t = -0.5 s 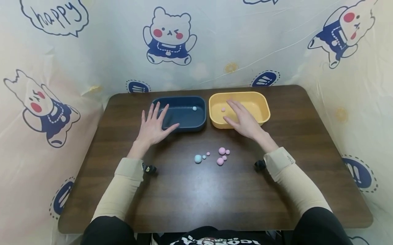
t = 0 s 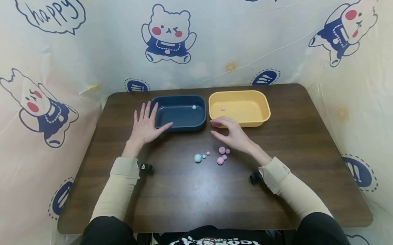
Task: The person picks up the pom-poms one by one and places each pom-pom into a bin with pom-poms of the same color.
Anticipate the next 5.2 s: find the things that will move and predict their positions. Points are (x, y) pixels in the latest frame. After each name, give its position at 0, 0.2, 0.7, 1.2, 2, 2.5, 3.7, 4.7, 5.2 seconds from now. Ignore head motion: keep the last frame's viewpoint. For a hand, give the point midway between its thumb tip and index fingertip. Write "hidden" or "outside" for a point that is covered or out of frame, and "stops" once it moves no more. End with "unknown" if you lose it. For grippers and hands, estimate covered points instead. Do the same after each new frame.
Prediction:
small light blue pom-pom: (204, 156) (204, 156) (204, 156) (204, 156) (204, 156) (204, 155) (204, 139) (199, 129) (197, 119)
right hand: (205, 128) (203, 134) (200, 145) (198, 153) (197, 156) (197, 157) (198, 141) (195, 131) (193, 120)

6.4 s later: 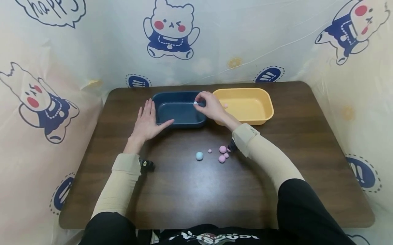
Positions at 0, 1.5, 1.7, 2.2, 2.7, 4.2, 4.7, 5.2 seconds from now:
small light blue pom-pom: (195, 103) (190, 104) (175, 103) stops
right hand: (189, 104) (183, 104) (183, 104) (185, 106) (190, 113) (196, 137) (193, 146) (191, 152)

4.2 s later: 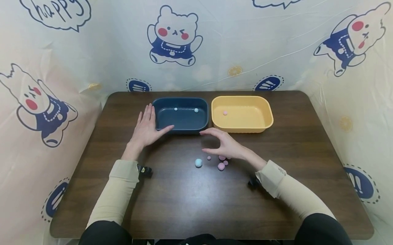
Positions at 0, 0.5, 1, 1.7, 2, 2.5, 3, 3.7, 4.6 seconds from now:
large light blue pom-pom: (198, 163) (198, 163) (198, 163) (198, 163) (198, 163) (199, 161) (199, 158) (201, 152) (204, 143)
right hand: (196, 142) (194, 152) (191, 158) (190, 161) (190, 162) (189, 164) (192, 161) (194, 153) (197, 145)

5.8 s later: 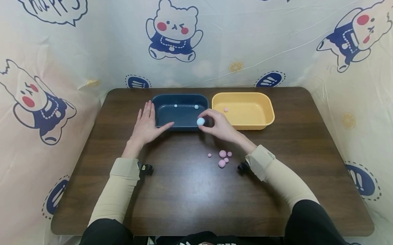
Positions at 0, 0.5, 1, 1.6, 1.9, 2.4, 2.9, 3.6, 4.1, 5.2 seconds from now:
large light blue pom-pom: (201, 122) (197, 114) (191, 111) (188, 107) (186, 108) (182, 107) (194, 124) stops
right hand: (193, 123) (190, 114) (185, 111) (182, 107) (182, 106) (181, 104) (182, 103) (193, 105) (219, 110) (256, 109)

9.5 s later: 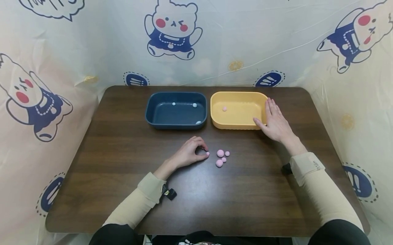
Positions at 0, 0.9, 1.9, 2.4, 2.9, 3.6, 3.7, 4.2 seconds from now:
small pink pom-pom: (208, 154) (205, 151) (202, 132) (207, 118) (212, 109) (220, 103) (221, 103) (225, 103)
left hand: (202, 153) (200, 152) (198, 133) (202, 118) (208, 110) (215, 103) (216, 103) (219, 103)

